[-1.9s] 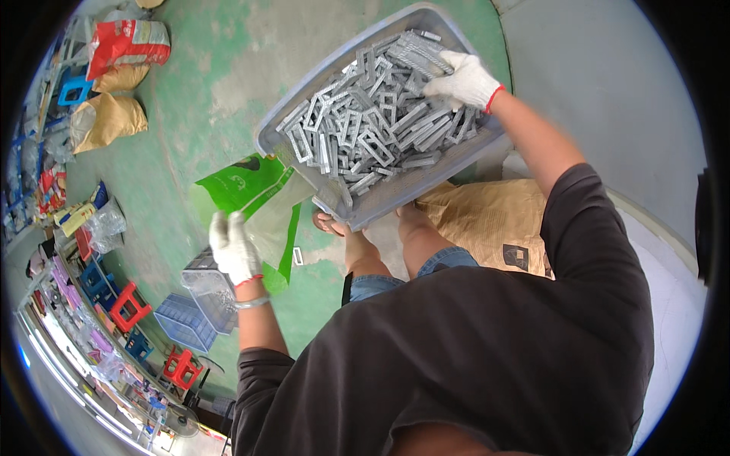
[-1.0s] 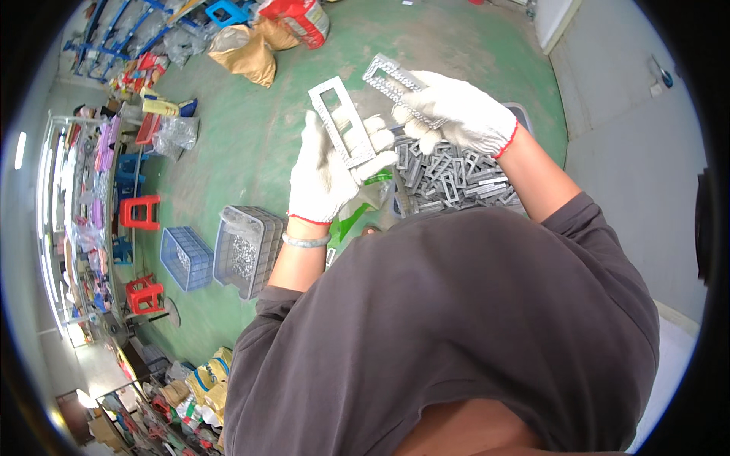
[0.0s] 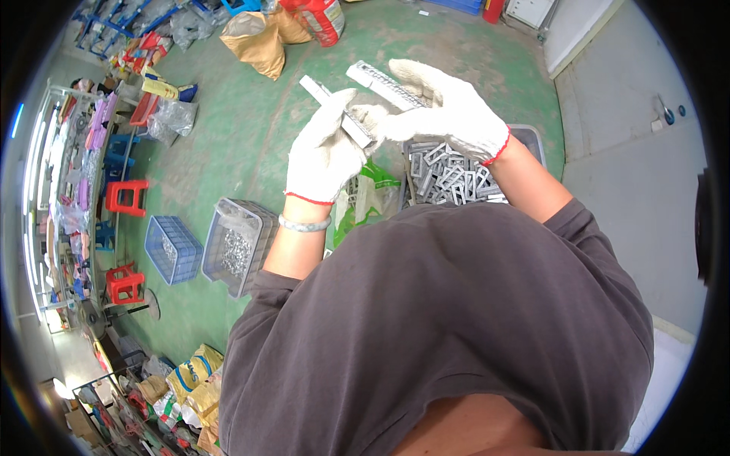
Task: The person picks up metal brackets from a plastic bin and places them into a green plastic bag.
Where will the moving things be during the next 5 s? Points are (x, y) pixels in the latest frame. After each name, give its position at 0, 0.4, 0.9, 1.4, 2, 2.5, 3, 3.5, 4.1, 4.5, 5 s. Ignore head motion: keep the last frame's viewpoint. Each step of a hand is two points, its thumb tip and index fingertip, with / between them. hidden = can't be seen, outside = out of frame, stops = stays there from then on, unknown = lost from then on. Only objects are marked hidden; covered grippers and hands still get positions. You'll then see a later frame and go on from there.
green plastic bag: (365, 199) (365, 199) (365, 199) (365, 199) (365, 199) (352, 182) (389, 160) stops
rectangular metal bracket: (336, 112) (338, 122) (305, 160) (291, 177) (346, 205) (318, 180) hidden hidden hidden hidden hidden
rectangular metal bracket: (388, 90) (368, 112) (314, 156) (293, 175) (348, 207) (318, 184) hidden hidden hidden hidden hidden
bunch of metal brackets: hidden hidden hidden hidden hidden hidden hidden (505, 173) (492, 168) (471, 169) (469, 164)
left hand: (327, 105)/(352, 94) (329, 99)/(349, 91) (287, 137)/(322, 110) (273, 161)/(313, 134) (349, 187)/(353, 194) (329, 168)/(316, 162) (346, 175)/(331, 164) (431, 186)/(421, 169) (471, 148)/(481, 156) (454, 141)/(463, 139) (435, 127)/(462, 135)
right hand: (402, 116)/(395, 69) (391, 142)/(379, 62) (393, 128)/(377, 91) (426, 159)/(422, 143) (466, 219)/(469, 215) (482, 222)/(489, 214) (505, 192)/(506, 166) (513, 185)/(501, 167) (493, 187)/(494, 158) (480, 197)/(483, 155) (480, 192)/(492, 155)

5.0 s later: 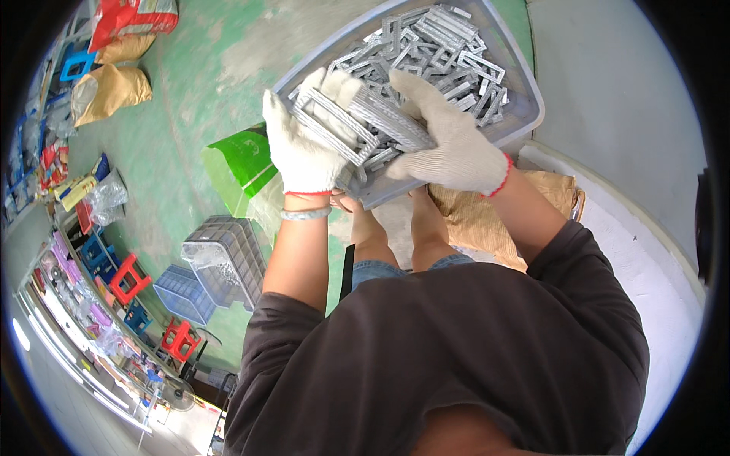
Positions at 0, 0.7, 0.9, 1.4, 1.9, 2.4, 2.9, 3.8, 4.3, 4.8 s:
green plastic bag: (245, 173) (245, 173) (245, 173) (245, 173) (277, 155) (274, 162) (292, 181) stops
bunch of metal brackets: (359, 122) (331, 134) (316, 159) (232, 195) hidden hidden hidden hidden hidden hidden
stack of metal brackets: (445, 27) (445, 27) (445, 27) (442, 24) (441, 26) (437, 25) (431, 52) (203, 290) (160, 342) (138, 323)
left hand: (267, 98)/(326, 71) (295, 116)/(320, 88) (280, 144)/(303, 119) (232, 186)/(228, 184) (249, 172)/(237, 171) (299, 209)/(281, 184) (286, 227)/(268, 205) (119, 323)/(106, 320) (99, 327)/(87, 332) (108, 392)/(84, 290)
right hand: (401, 165)/(398, 79) (446, 57)/(456, 17) (433, 56)/(448, 16) (447, 45)/(461, 16) (448, 47)/(460, 25) (446, 29)/(447, 10) (442, 71)/(430, 48) (281, 354)/(150, 233) outside/(100, 376) (185, 455)/(81, 380)

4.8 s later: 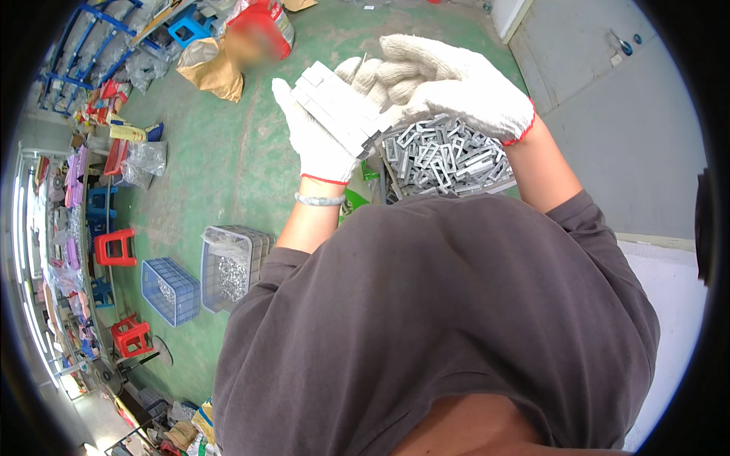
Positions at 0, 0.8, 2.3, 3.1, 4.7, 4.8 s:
green plastic bag: (360, 188) (360, 188) (360, 188) (360, 188) (336, 164) (345, 172)
stack of metal brackets: (338, 108) (397, 87) (409, 90) (387, 103) (323, 176) (322, 174)
left hand: (335, 78)/(346, 64) (353, 44)/(380, 44) (363, 49)/(374, 37) (316, 64)/(385, 64) (328, 160)/(328, 164) (329, 157)/(328, 164)
right hand: (416, 101)/(387, 50) (424, 63)/(383, 78) (434, 76)/(411, 82) (416, 97)/(390, 101) (372, 185)/(371, 186) (371, 189)/(370, 191)

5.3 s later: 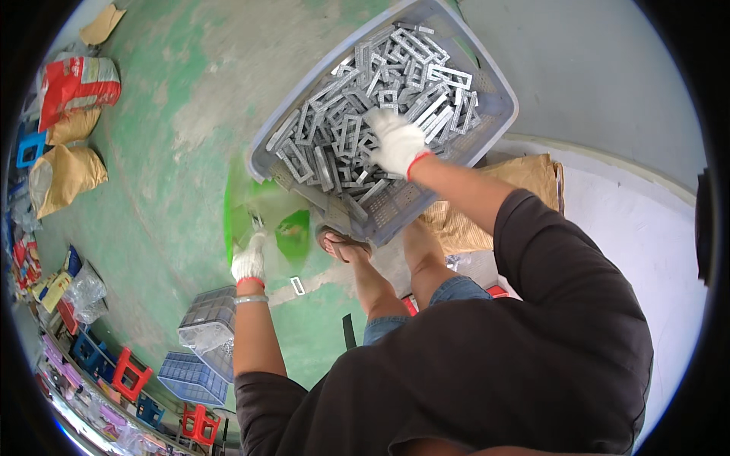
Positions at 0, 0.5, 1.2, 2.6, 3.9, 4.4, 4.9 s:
bunch of metal brackets: hidden (355, 65) (349, 145) (259, 241) (235, 238) (245, 244) hidden
left hand: (260, 234)/(244, 236) (292, 223)/(266, 220) (335, 145)/(331, 133) (231, 246)/(250, 220) (230, 235)/(231, 235) (237, 234)/(239, 238) (315, 248)/(305, 248)
right hand: (374, 152)/(371, 115) (332, 92)/(380, 52) (357, 141)/(339, 127) (310, 187)/(306, 143) (370, 115)/(362, 109) (388, 120)/(377, 110) (401, 126)/(400, 124)

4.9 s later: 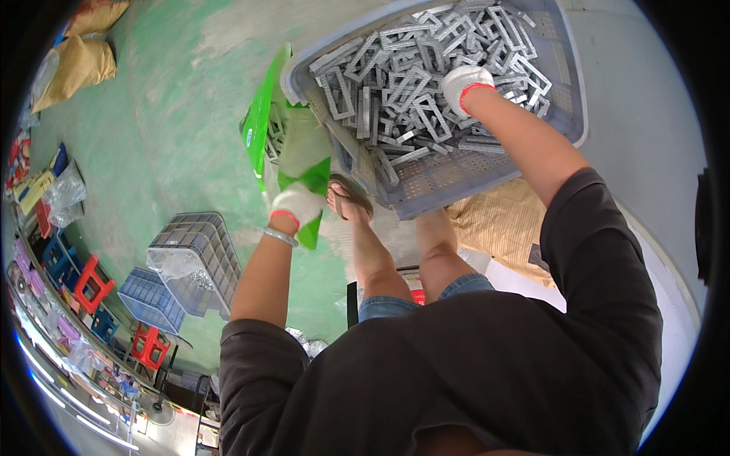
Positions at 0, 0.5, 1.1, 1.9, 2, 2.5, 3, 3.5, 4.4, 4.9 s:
green plastic bag: (287, 142) (268, 152) (285, 133) (285, 133) (285, 133) (285, 133) (285, 133) (285, 133) (262, 155) (266, 130)
bunch of metal brackets: (451, 97) (468, 109) (417, 137) (383, 171) (375, 174) (338, 210) (301, 207) (283, 215) (250, 151) hidden
left hand: (327, 197)/(314, 193) (309, 244)/(292, 235) (403, 141)/(400, 107) (330, 161)/(349, 120) (316, 161)/(334, 120) (176, 215)/(238, 119) (200, 172)/(254, 145) (230, 188)/(253, 162) (242, 122)/(250, 127) (263, 180)/(229, 174)
right hand: (468, 101)/(465, 99) (476, 112)/(470, 101) (436, 169)/(430, 114) (419, 244)/(382, 147) (427, 241)/(384, 142) (431, 235)/(385, 149) (384, 233)/(369, 150) (354, 197)/(335, 137) (311, 216)/(325, 206) (370, 148)/(375, 122)

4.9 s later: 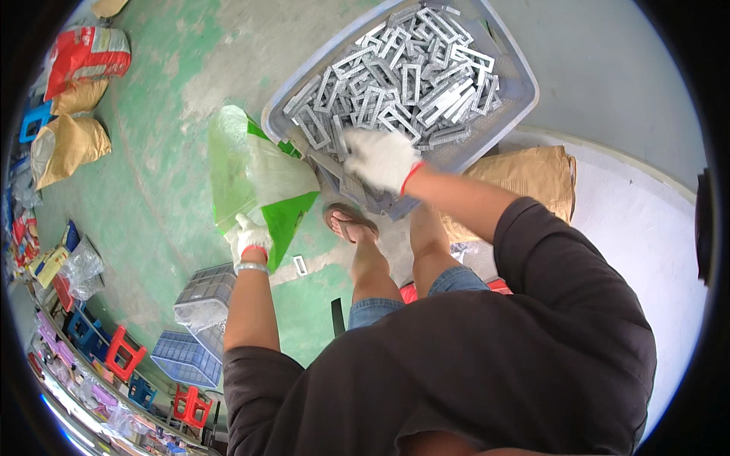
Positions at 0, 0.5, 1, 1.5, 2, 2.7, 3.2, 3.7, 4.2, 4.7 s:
green plastic bag: (260, 182) (260, 182) (260, 182) (260, 182) (260, 182) (260, 182) (260, 182) (252, 213) (230, 387) (230, 387)
rectangular metal bracket: hidden hidden (360, 89) (366, 108) (383, 168) (355, 190) (248, 238) hidden hidden hidden
bunch of metal brackets: hidden (377, 46) (374, 60) (382, 50) (375, 101) (433, 150) (480, 184) (470, 204) (421, 236) (336, 282)
left hand: (269, 219)/(238, 219) (273, 205)/(248, 202) (331, 187)/(309, 179) (334, 136)/(341, 129) (342, 158)/(367, 144) (393, 263)/(339, 174) (257, 256)/(210, 243) (276, 234)/(259, 206) (293, 237)/(272, 215) (323, 331)/(309, 289)
right hand: (351, 166)/(350, 144) (383, 77)/(365, 44) (387, 80)/(374, 75) (386, 77)/(373, 74) (388, 73)/(373, 103) (448, 67)/(434, 86) (503, 78)/(492, 116) (496, 115)/(478, 135) (447, 122)/(425, 169) (338, 237)/(287, 271)

